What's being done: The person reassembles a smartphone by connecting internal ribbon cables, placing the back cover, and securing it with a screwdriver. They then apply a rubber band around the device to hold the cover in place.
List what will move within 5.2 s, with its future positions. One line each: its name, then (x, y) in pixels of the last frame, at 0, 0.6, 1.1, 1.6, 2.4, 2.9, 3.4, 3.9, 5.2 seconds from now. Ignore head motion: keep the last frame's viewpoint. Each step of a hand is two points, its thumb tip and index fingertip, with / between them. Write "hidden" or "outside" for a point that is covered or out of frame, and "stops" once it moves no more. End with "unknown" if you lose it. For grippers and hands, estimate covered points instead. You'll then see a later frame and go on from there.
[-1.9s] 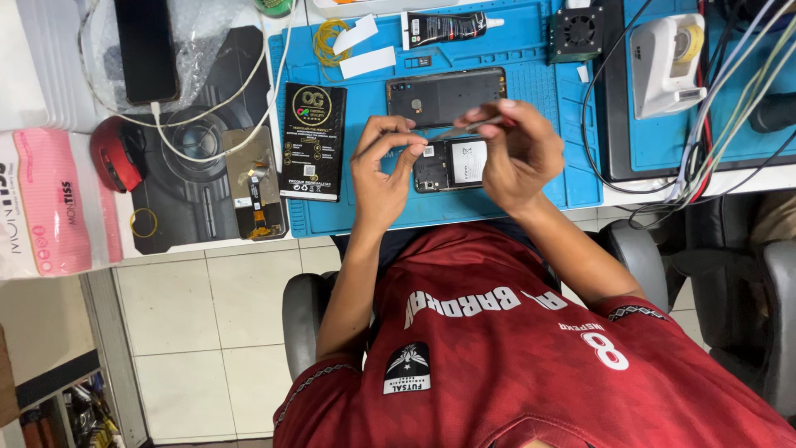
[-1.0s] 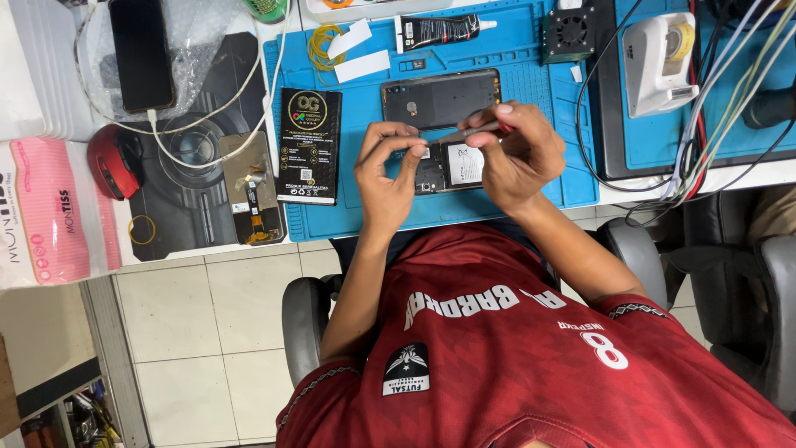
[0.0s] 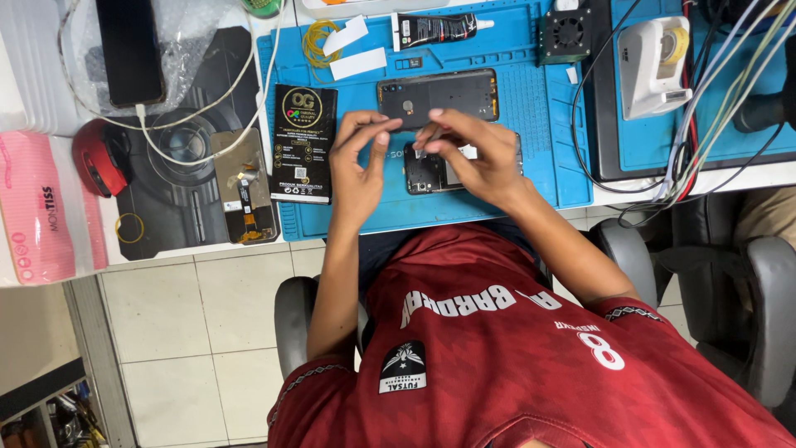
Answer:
silver screwdriver with red cap: (433, 137) (447, 114) (418, 137) (410, 146) hidden hidden hidden hidden (481, 128)
left hand: (389, 132)/(397, 122) (398, 150)/(398, 140) (393, 151)/(394, 142) (393, 146)/(396, 136) (447, 109)/(451, 101) (452, 105)/(449, 98) (431, 103)/(427, 93) (403, 115)/(401, 114) (426, 140)/(435, 142)
right hand: (432, 146)/(433, 111) (445, 113)/(455, 70) (417, 152)/(416, 115) (412, 166)/(406, 131) (418, 178)/(406, 165) (412, 188)/(409, 171) (407, 177)/(400, 162) (418, 166)/(407, 150) (493, 130)/(520, 105)

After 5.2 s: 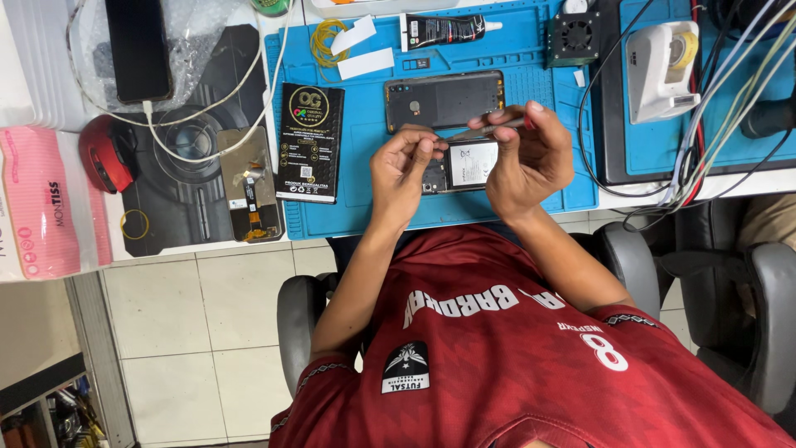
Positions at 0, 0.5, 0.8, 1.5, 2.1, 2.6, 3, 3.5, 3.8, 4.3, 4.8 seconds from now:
silver screwdriver with red cap: (488, 129) (460, 124) (439, 113) (423, 119) (411, 120) (414, 122) (412, 124) (414, 125) (408, 120) hidden hidden
left hand: (430, 140)/(439, 142) (422, 136)/(424, 132) (381, 124)/(389, 109) (395, 142)/(405, 133) (399, 142)/(406, 135) (403, 143)/(408, 136) (403, 143)/(408, 135) (402, 141)/(407, 134) (401, 142)/(407, 132) (417, 98)/(426, 82) (456, 104)/(458, 96)
right hand: (500, 131)/(528, 107) (464, 125)/(486, 96) (440, 118)/(439, 82) (427, 123)/(423, 92) (427, 134)/(410, 104) (411, 133)/(411, 102) (416, 123)/(404, 102) (415, 124)/(401, 105) (418, 124)/(402, 97) (400, 142)/(401, 119) (415, 139)/(411, 114)

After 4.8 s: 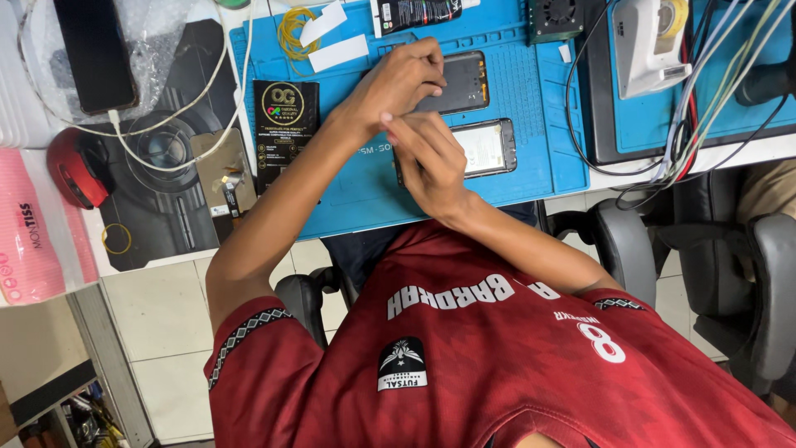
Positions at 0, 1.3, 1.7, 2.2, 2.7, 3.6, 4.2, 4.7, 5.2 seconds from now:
silver screwdriver with red cap: hidden (579, 83) (556, 56) (504, 58) (518, 43) (493, 57) (508, 52) (521, 42) (614, 13)
opened smartphone with exposed battery: (459, 152) (459, 152) (459, 152) (459, 152) (459, 152) (459, 152) (459, 152) (454, 153) (491, 118)
left hand: (440, 93)/(441, 84) (437, 86)/(440, 73) (440, 76)/(435, 72) (445, 91)/(442, 70) (463, 92)/(457, 64) (464, 94)/(458, 65) (424, 179)/(405, 118) (412, 196)/(396, 135) (496, 151)/(468, 68)
right hand: (396, 135)/(387, 111) (592, 74)/(639, 45) (569, 44)/(610, 8) (521, 44)/(556, 3) (518, 35)/outside (504, 48)/(506, 14) (501, 58)/(527, 2) (516, 46)/outside (617, 4)/outside

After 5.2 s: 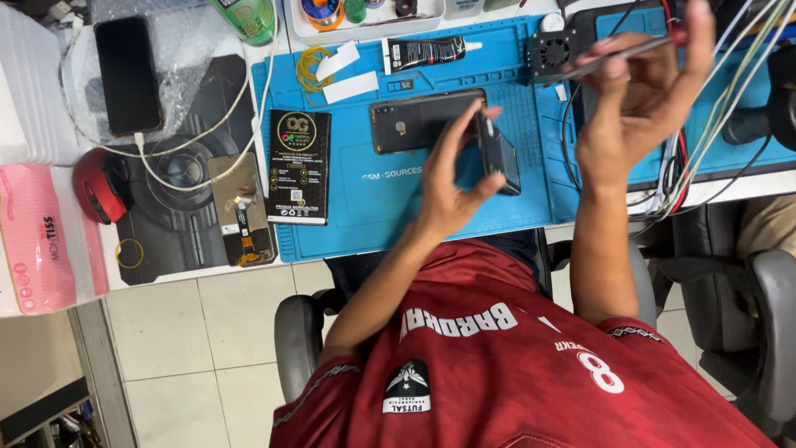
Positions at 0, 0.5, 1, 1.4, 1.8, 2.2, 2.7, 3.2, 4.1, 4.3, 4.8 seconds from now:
silver screwdriver with red cap: (612, 60) (699, 68) (704, 73) (681, 74) (584, 91) (562, 94) (532, 93) (531, 83) (525, 96) (517, 90) (508, 100)
opened smartphone with exposed battery: (498, 152) (487, 143) (486, 147) (486, 148) (489, 150) (488, 152) (484, 155) (486, 155) (496, 169) (495, 167) (490, 156)
left hand: (501, 181)/(475, 103) (431, 72)/(523, 56) (429, 63)/(532, 63) (428, 62)/(530, 62) (442, 69)/(524, 53) (446, 69)/(523, 53) (436, 87)/(489, 36) (439, 83)/(496, 43) (452, 99)/(504, 66) (443, 106)/(495, 70) (432, 117)/(479, 78)
right hand: (614, 51)/(697, 17) (711, 66)/(777, 52) (727, 71)/(762, 63) (711, 69)/(780, 56) (586, 89)/(692, 79) (560, 94)/(652, 84) (558, 89)/(597, 63) (556, 92)/(597, 47) (526, 104)/(575, 58) (530, 101)/(569, 47) (523, 94)/(558, 50)

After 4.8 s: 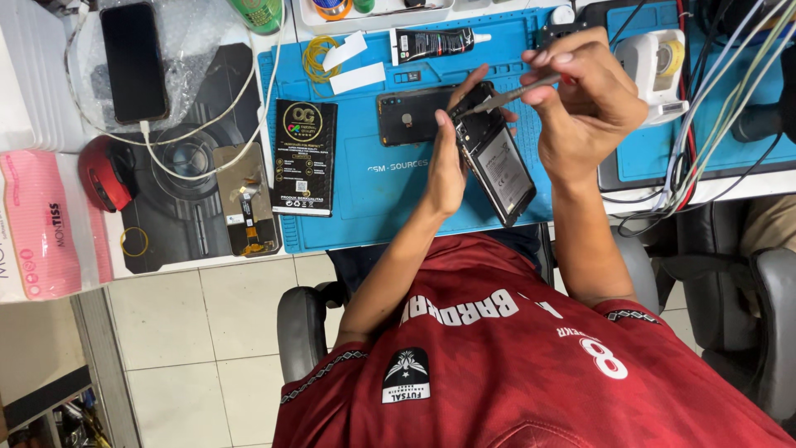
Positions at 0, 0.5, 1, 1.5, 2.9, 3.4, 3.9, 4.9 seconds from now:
silver screwdriver with red cap: (510, 96) (550, 86) (497, 131) (515, 104) hidden hidden hidden hidden
opened smartphone with exposed battery: (493, 153) (477, 158) (450, 181) stops
left hand: (434, 113)/(482, 75) (439, 162)/(441, 96) (408, 218)/(402, 150) (406, 225)/(392, 158) (392, 126)/(376, 87) (392, 125)/(377, 89) (392, 127)/(375, 89) (391, 123)/(380, 80)
right hand: (525, 90)/(559, 46) (548, 79)/(565, 32) (486, 169)/(472, 130) (513, 109)/(506, 83) (406, 108)/(403, 108) (408, 115)/(403, 109) (407, 115)/(404, 112) (411, 110)/(395, 102)

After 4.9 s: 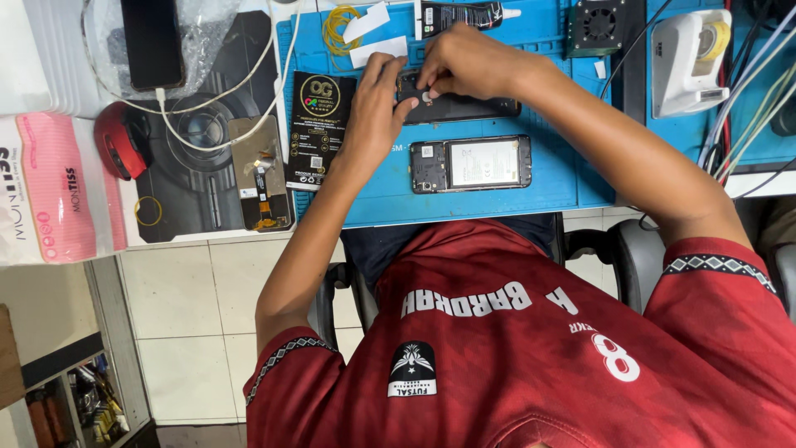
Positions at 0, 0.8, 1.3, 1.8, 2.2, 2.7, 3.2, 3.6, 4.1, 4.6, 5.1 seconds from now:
small fingerprint sensor with ribbon cable: (427, 97) (434, 134) (440, 159) (441, 148) hidden hidden hidden hidden hidden hidden hidden
left hand: (415, 104)/(406, 57) (409, 100)/(406, 65) (421, 169)/(426, 154) (441, 197)/(440, 171) stops
right hand: (437, 91)/(420, 81) (450, 142)/(441, 132) (457, 181)/(445, 166) (462, 162)/(447, 148) (461, 168)/(449, 154) (463, 168)/(449, 157) (459, 169)/(443, 160) (459, 172)/(447, 160) (466, 168)/(449, 162) (458, 170)/(442, 160) (458, 168)/(446, 157)

